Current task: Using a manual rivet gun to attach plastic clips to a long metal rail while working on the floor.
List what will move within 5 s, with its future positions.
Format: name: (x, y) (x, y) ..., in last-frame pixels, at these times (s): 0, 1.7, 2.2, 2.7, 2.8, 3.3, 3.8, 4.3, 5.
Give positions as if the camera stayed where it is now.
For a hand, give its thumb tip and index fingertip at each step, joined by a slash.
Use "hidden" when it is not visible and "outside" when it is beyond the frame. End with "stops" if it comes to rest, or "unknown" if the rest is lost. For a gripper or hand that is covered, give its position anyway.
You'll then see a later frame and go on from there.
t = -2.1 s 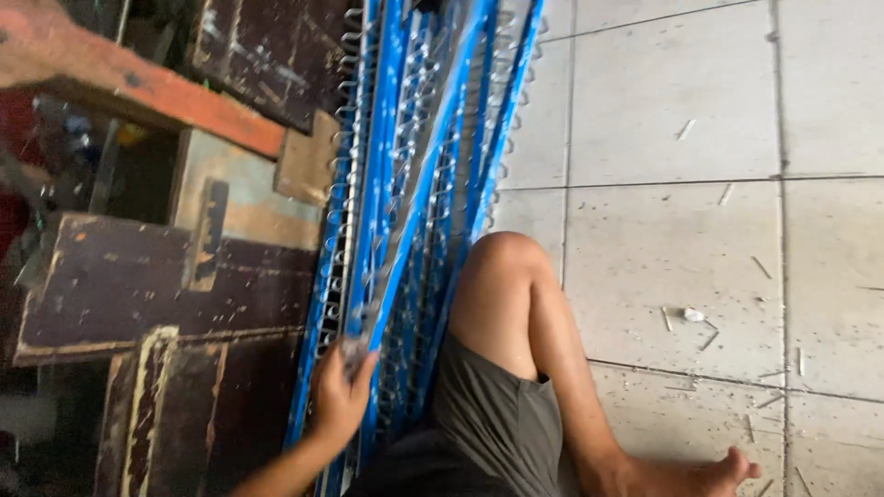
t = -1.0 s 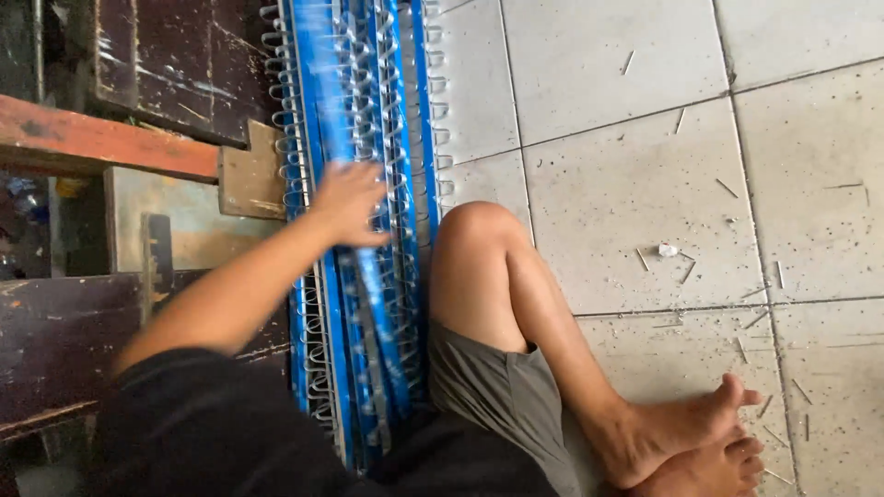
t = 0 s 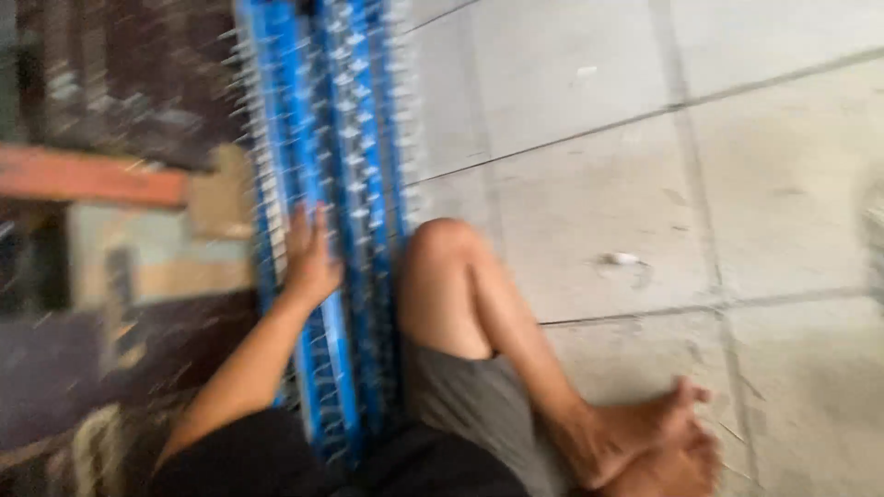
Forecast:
long silver and blue rail with clips: hidden outside outside (874, 478) (859, 471) outside outside stops
black rivet gun with yellow handles: hidden (699, 408) (693, 458) (677, 466) (693, 482) outside outside outside outside
left hand: (345, 260)/(338, 206) (688, 430)/(693, 412) (679, 480)/(696, 456) (663, 482)/(681, 464) outside/(687, 477) outside outside outside outside

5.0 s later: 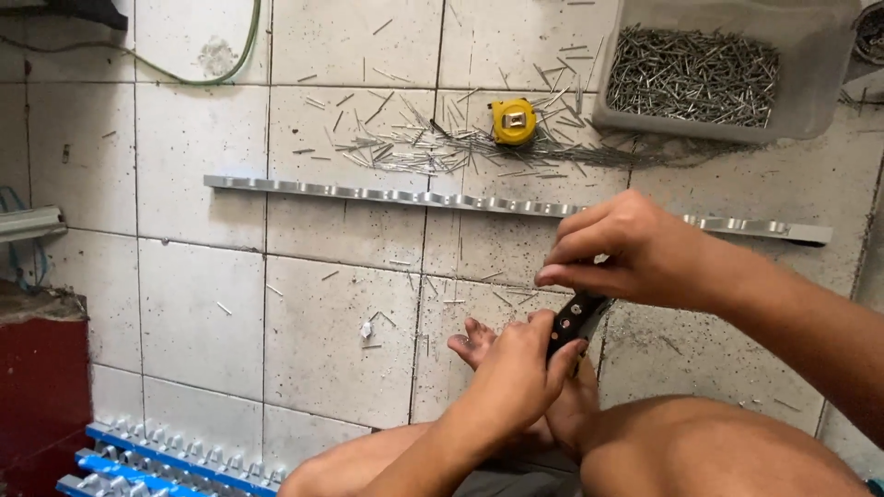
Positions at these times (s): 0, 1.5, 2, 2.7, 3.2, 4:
long silver and blue rail with clips: (508, 207) (405, 196) (363, 206) (315, 196) stops
black rivet gun with yellow handles: (572, 326) (743, 287) (668, 277) (681, 256) (666, 284) (675, 285)
left hand: (576, 343)/(551, 344) (475, 225)/(472, 183) (555, 203)/(552, 200) (644, 248)/(608, 234) (620, 229)/(695, 247) (625, 229)/(689, 261)
right hand: (549, 285)/(559, 287) (759, 337)/(717, 334) (702, 303)/(698, 342) (709, 290)/(716, 317) (680, 375)/(696, 364) (716, 386)/(702, 352)

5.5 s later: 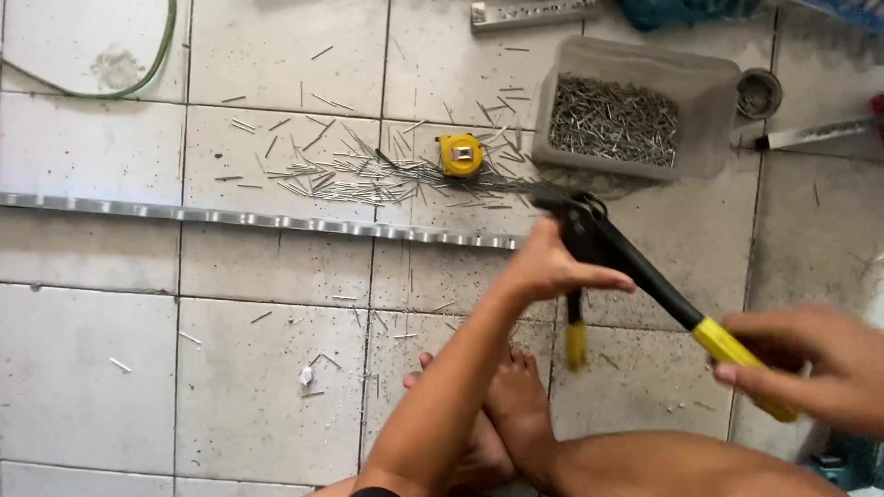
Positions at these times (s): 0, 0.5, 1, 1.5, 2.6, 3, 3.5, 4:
long silver and blue rail with clips: (276, 222) (276, 222) (276, 222) (276, 222) (281, 209) (282, 211) (299, 228) (299, 228)
black rivet gun with yellow handles: (628, 276) (565, 320) (607, 312) (601, 308) (571, 293) (572, 283) (582, 281) (584, 289)
left hand: (624, 281)/(601, 242) (587, 356)/(567, 311) (610, 338)/(594, 298) (592, 344)/(578, 301) (495, 269)/(481, 232) (504, 276)/(494, 237) (527, 237)/(567, 253) (532, 238)/(573, 257)
right hand: (723, 374)/(727, 386) (603, 126)/(600, 116) (579, 231)/(576, 227) (572, 250)/(582, 240) (588, 308)/(580, 337) (580, 296)/(582, 324) (620, 340)/(617, 332) (625, 357)/(624, 342)

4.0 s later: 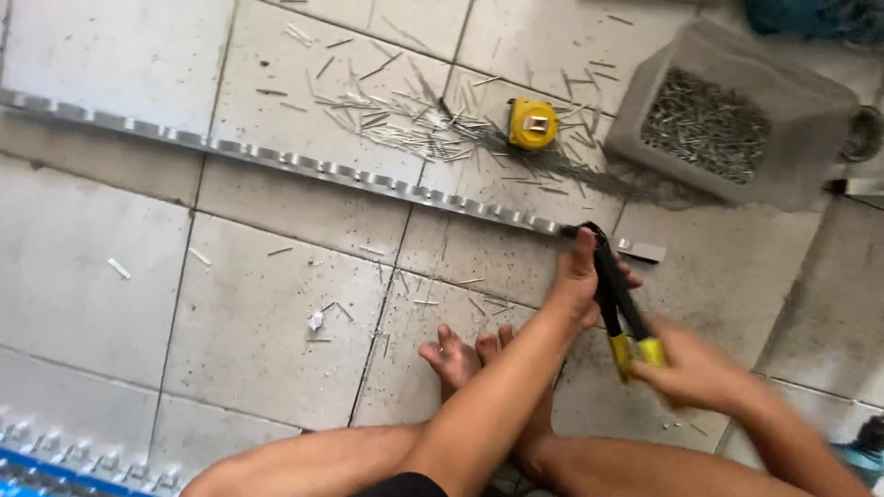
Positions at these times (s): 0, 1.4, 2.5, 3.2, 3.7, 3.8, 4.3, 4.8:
long silver and blue rail with clips: (325, 170) (325, 170) (325, 170) (325, 170) (325, 170) (325, 170) (317, 170) (342, 164)
black rivet gun with yellow handles: (617, 294) (638, 247) (637, 317) (636, 323) (613, 261) (610, 263) (583, 270) (600, 262)
left hand: (580, 233)/(613, 259) (647, 260)/(634, 199) (654, 351)/(635, 308) (626, 351)/(615, 299) (643, 218)/(627, 231) (637, 229)/(618, 241) (519, 249)/(509, 220) (539, 246)/(529, 235)
right hand: (642, 369)/(640, 352) (722, 281)/(708, 289) (714, 146)/(713, 133) (629, 270)/(601, 236) (630, 366)/(605, 297) (591, 352)/(586, 320) (571, 331)/(586, 334) (598, 311)/(620, 321)

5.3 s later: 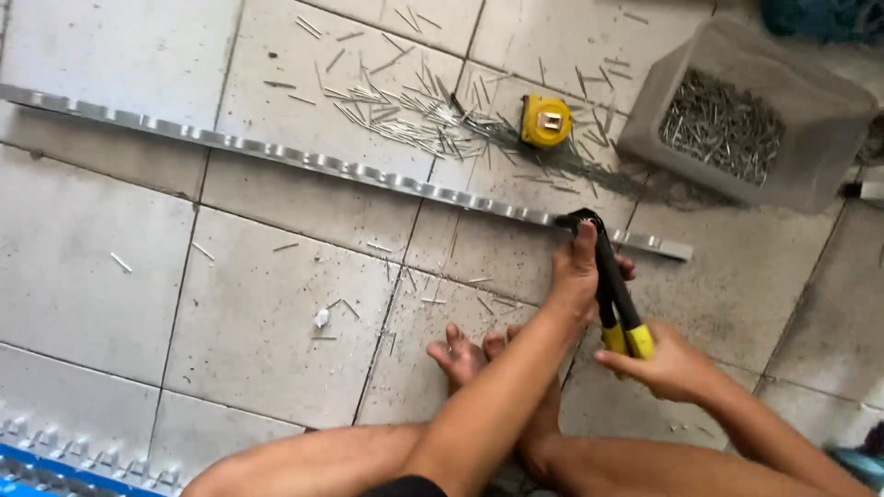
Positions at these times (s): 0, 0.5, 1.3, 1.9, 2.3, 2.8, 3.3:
black rivet gun with yellow handles: (613, 287) (610, 293) (611, 293) (606, 267) (621, 305) (618, 307) (633, 323)
left hand: (583, 228)/(610, 255) (584, 225)/(606, 257) (595, 243)/(618, 265) (618, 285)/(603, 244) (636, 334)/(618, 294) (633, 339)/(616, 296) (617, 356)/(601, 312)
right hand: (604, 360)/(620, 360) (602, 355)/(614, 356) (603, 352)/(616, 353) (679, 127)/(684, 113) (667, 135)/(669, 107) (726, 154)/(715, 146) (627, 255)/(626, 245)

